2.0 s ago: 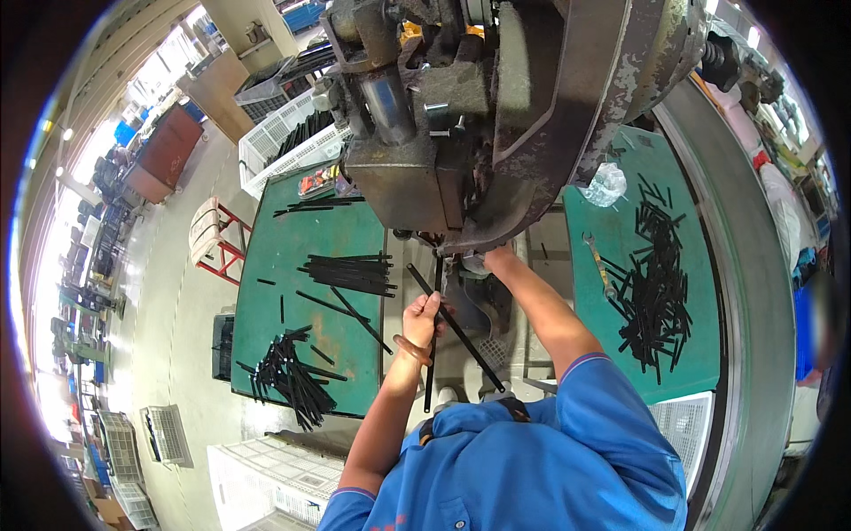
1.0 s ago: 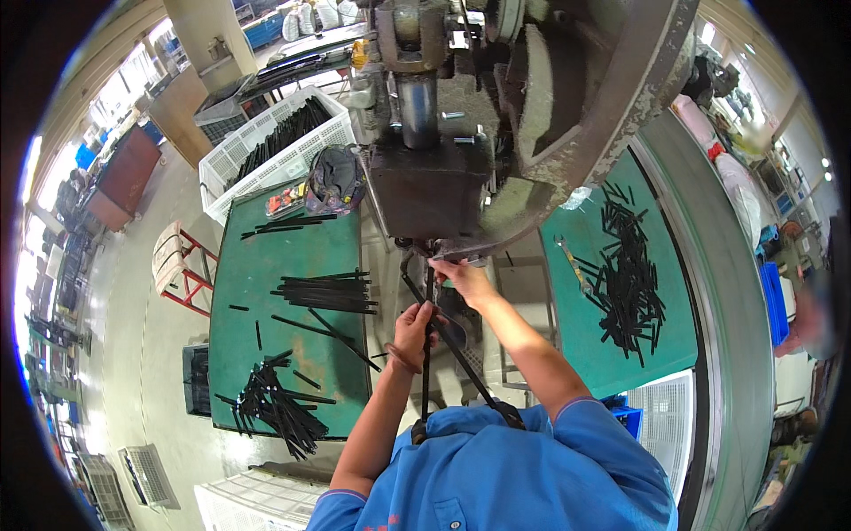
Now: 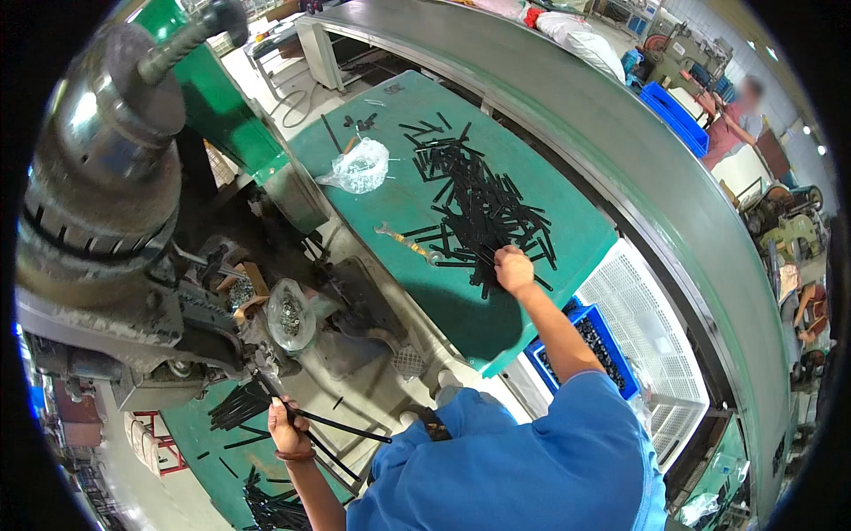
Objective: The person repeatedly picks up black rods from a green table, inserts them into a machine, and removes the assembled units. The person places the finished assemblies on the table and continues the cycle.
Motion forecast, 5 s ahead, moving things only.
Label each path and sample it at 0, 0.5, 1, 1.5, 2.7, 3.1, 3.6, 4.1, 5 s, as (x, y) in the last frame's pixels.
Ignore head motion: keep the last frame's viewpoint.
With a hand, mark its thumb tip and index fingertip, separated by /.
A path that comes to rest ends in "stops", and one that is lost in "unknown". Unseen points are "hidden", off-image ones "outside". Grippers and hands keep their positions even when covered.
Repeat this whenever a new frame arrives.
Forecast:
crossed pair of long black rods: (306, 422) (314, 421) (315, 410) (312, 410) (299, 456) (301, 461) (304, 465) (308, 453) (313, 400)
short black link strip: hidden hidden (277, 359) (280, 361) (257, 402) (264, 422) (266, 422) (272, 401) (303, 346)
short black link strip: hidden hidden hidden (307, 347) (277, 366) (271, 372) (273, 388) (275, 384) (252, 377)
left hand: (273, 401)/(284, 400) (278, 400)/(288, 399) (285, 390)/(297, 390) (284, 386)/(297, 387) (262, 434)/(273, 432) (272, 454)/(282, 449) (274, 457)/(286, 451) (277, 436)/(290, 434) (292, 377)/(307, 377)
right hand: (500, 263)/(500, 260) (476, 243)/(482, 242) (286, 362)/(294, 356) (323, 354)/(330, 353) (292, 372)/(298, 370) (285, 386)/(290, 381) (259, 364)/(260, 354) (258, 356)/(265, 355) (341, 412)/(348, 422)

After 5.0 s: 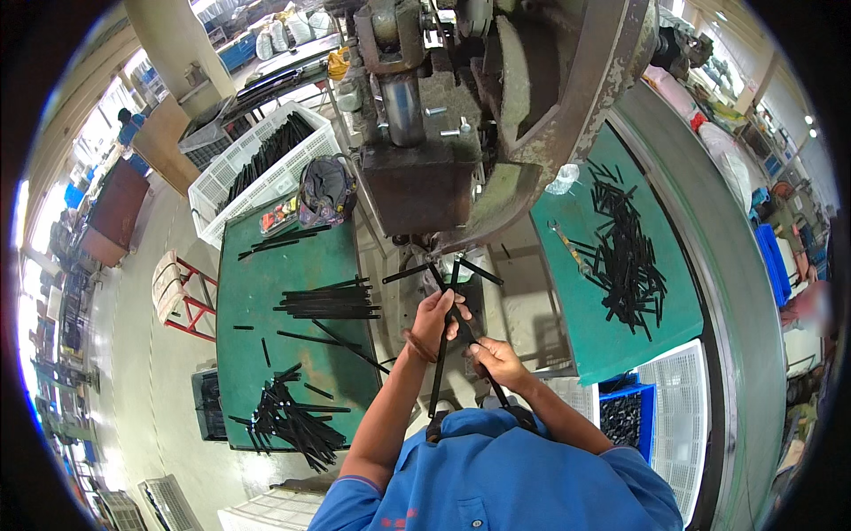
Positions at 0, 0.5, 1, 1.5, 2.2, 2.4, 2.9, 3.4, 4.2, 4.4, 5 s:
crossed pair of long black rods: (455, 323) (452, 335) (455, 330) (321, 415) (293, 423) hidden hidden hidden hidden hidden hidden
short black link strip: (480, 271) (476, 277) (478, 267) (311, 363) (332, 409) stops
long black rod: (350, 345) (350, 345) (350, 345) (350, 345) (318, 339) (338, 354) (454, 346) (418, 381) (434, 339) (436, 339) (380, 348)
long black rod: (316, 340) (316, 340) (316, 340) (316, 340) (305, 338) (324, 351) (429, 350) (401, 323) (436, 293) (437, 297) (446, 315)
left hand: (451, 292)/(461, 300) (450, 316)/(462, 319) (452, 310)/(465, 314) (322, 399)/(314, 399) (305, 410)/(287, 404) (327, 383)/(308, 364) (432, 370)/(438, 374) (414, 367)/(413, 347) (431, 321)/(438, 307) (434, 321)/(439, 309) (369, 338)/(385, 332)
right hand: (475, 345)/(472, 359) (467, 351)/(466, 364) (468, 348)/(463, 361) (396, 375)/(395, 366) (355, 353)/(361, 346) (356, 365)/(363, 365) (462, 271)/(469, 275) (450, 229)/(453, 218) (440, 265)/(440, 258) (433, 265)/(432, 256) (449, 251)/(449, 257)

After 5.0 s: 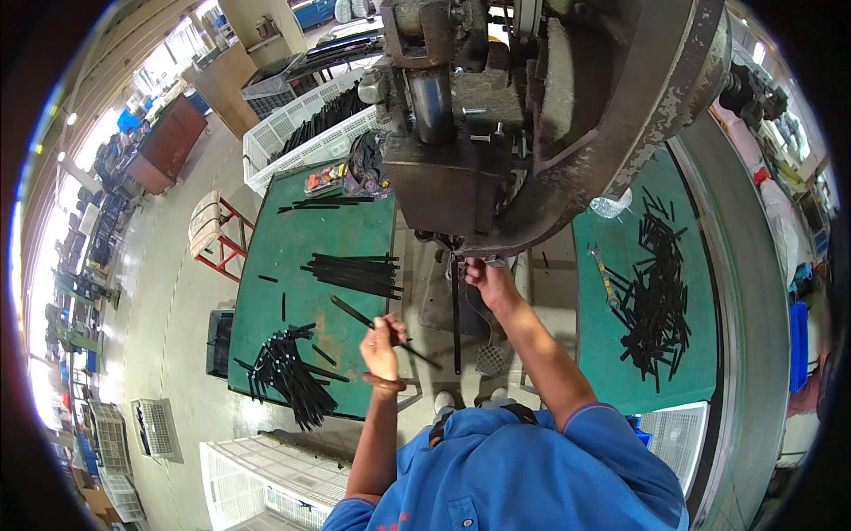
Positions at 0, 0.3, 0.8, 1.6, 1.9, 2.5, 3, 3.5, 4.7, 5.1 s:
long black rod: (386, 332) (422, 303) (456, 289) (437, 316) (431, 318) (434, 324) (435, 337) (435, 337) (440, 338) (430, 352)
long black rod: (456, 316) (463, 308) (474, 319) (474, 311) (473, 318) (458, 326) (463, 338) (465, 341) (467, 336) (454, 340)
left hand: (378, 319)/(396, 317) (417, 288)/(440, 289) (463, 266)/(470, 273) (443, 319)/(455, 311) (440, 316)/(453, 311) (443, 289)/(451, 291) (441, 299)/(448, 305) (443, 298)/(450, 305) (444, 297)/(451, 303) (434, 299)/(439, 305)
right hand: (477, 251)/(477, 257) (450, 331)/(447, 338) (487, 296)/(487, 312) (482, 324)/(476, 301) (479, 321)/(474, 300) (475, 358)/(468, 334) (500, 269)/(500, 261) (485, 244)/(487, 238) (458, 249)/(461, 253) (597, 314)/(599, 315)

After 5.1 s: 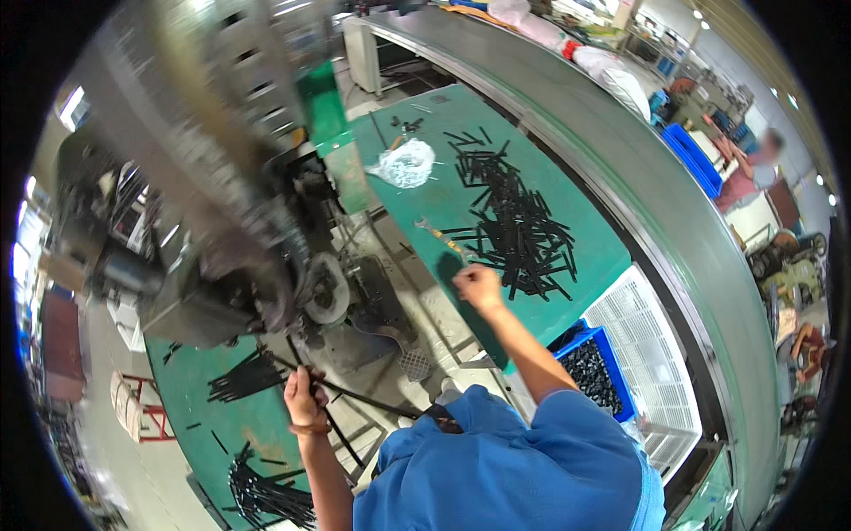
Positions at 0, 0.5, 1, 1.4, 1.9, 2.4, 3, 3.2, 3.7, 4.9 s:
long black rod: (326, 414) (328, 422) (327, 413) (327, 400) (326, 398) (326, 400) (315, 405) (303, 432) (310, 453) (339, 387)
long black rod: (340, 390) (342, 393) (343, 391) (346, 383) (342, 381) (341, 382) (331, 388) (317, 414) (320, 433) (360, 371)
short black link strip: hidden hidden hidden (305, 336) (300, 334) (308, 345) (293, 334) (271, 367) (265, 393) (334, 313)
short black link strip: hidden hidden hidden hidden (325, 327) (390, 357) (368, 361) (297, 332) (307, 348) (295, 348)
left hand: (300, 368)/(308, 370) (293, 371)/(302, 372) (298, 372)/(306, 374) (306, 364)/(317, 366) (307, 360)/(317, 363) (307, 358)/(318, 362) (295, 365)/(306, 369) (278, 397)/(288, 400) (279, 424)/(290, 425) (329, 349)/(340, 347)
right hand: (459, 278)/(462, 278) (514, 258)/(515, 253) (516, 242)/(520, 242) (328, 336)/(334, 331) (317, 329)/(322, 324) (379, 344)/(386, 345) (350, 344)/(357, 343) (303, 336)/(307, 332) (305, 330)/(307, 327) (369, 380)/(366, 383)

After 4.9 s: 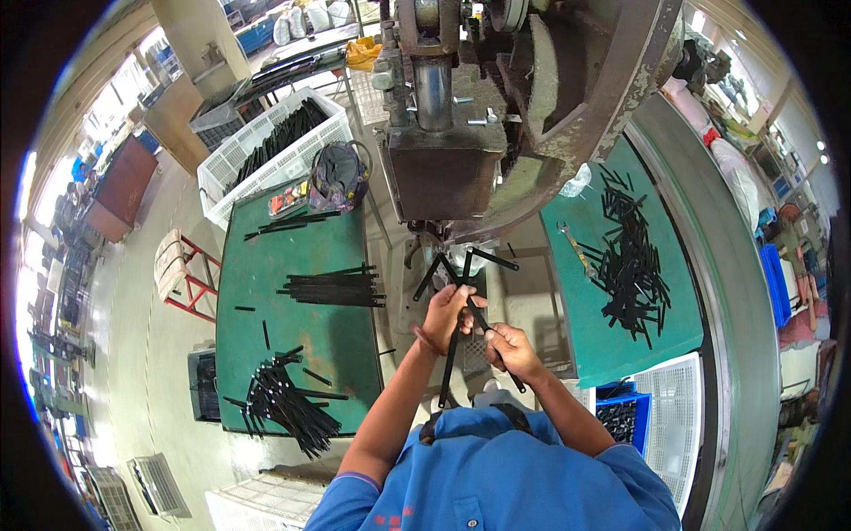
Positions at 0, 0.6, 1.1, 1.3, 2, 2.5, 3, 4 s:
long black rod: (455, 329) (456, 334) (422, 342) (314, 395) hidden hidden hidden hidden
long black rod: (483, 323) (481, 325) (444, 340) (319, 395) hidden hidden hidden hidden
short black link strip: (495, 259) (490, 259) (438, 272) (307, 345) (328, 397) stops
short black link strip: (427, 277) (426, 278) (383, 297) hidden hidden hidden hidden hidden
pair of long black rods: hidden hidden hidden hidden (342, 300) (398, 342) (441, 314) (447, 318)
left hand: (466, 291)/(473, 294) (466, 293)/(475, 293) (423, 311)/(425, 317) (314, 376)/(317, 384) (293, 406)/(278, 401) (387, 315)/(395, 307) (438, 283)/(444, 284) (441, 284)/(448, 294)
right hand: (489, 334)/(481, 337) (487, 332)/(481, 342) (453, 354)/(443, 351) (413, 349)/(409, 339) (373, 316)/(374, 313) (451, 305)/(452, 310) (469, 230)/(473, 221) (453, 286)/(454, 287)

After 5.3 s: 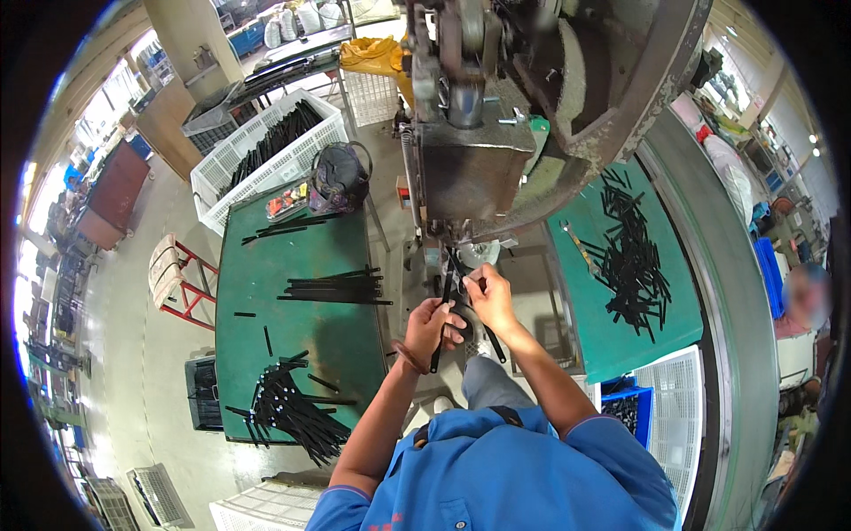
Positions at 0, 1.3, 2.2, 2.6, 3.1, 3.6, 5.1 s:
pair of long black rods: (459, 308) (457, 328) (449, 332) (453, 338) (456, 334) (461, 325) (425, 347)
short black link strip: hidden hidden hidden hidden hidden (458, 258) (436, 274)
left hand: (447, 304)/(452, 305) (446, 293)/(453, 297) (436, 295)/(442, 297) (435, 294)/(442, 298) (444, 296)/(450, 302) (446, 293)/(456, 296) (412, 310)/(420, 316)
right hand: (467, 279)/(474, 282) (473, 269)/(472, 270) (573, 280)/(579, 278) (611, 314)/(610, 311) (621, 277)/(623, 274) (463, 265)/(472, 263) (477, 269)/(482, 269)

